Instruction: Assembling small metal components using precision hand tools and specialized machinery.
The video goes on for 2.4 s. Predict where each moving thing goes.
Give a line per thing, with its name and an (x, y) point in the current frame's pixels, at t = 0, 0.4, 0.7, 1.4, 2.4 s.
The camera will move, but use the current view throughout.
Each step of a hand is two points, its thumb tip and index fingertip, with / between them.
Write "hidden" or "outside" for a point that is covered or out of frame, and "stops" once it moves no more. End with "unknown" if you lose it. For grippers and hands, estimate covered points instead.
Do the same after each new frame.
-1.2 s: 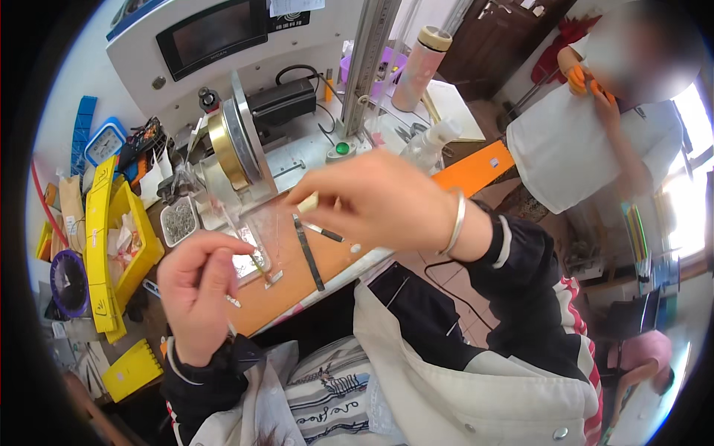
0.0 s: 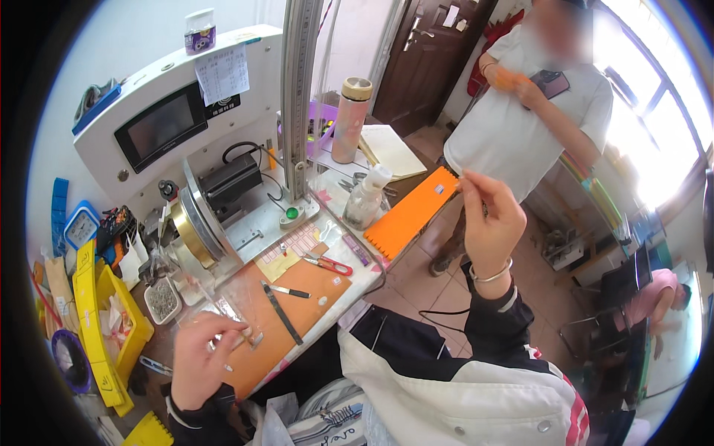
clear plastic sleeve of thin wires: (231, 317) (209, 315) stops
thin metal wire: hidden (318, 316) (311, 312) (319, 301) hidden
left hand: (232, 341)/(233, 307) (252, 303)/(298, 283) (256, 294)/(310, 289) (285, 306)/(335, 310) (273, 276)/(318, 278)
right hand: (466, 183)/(467, 173) (353, 343)/(334, 345) (339, 343)/(326, 344) (338, 296)/(332, 300) (322, 328)/(309, 334)

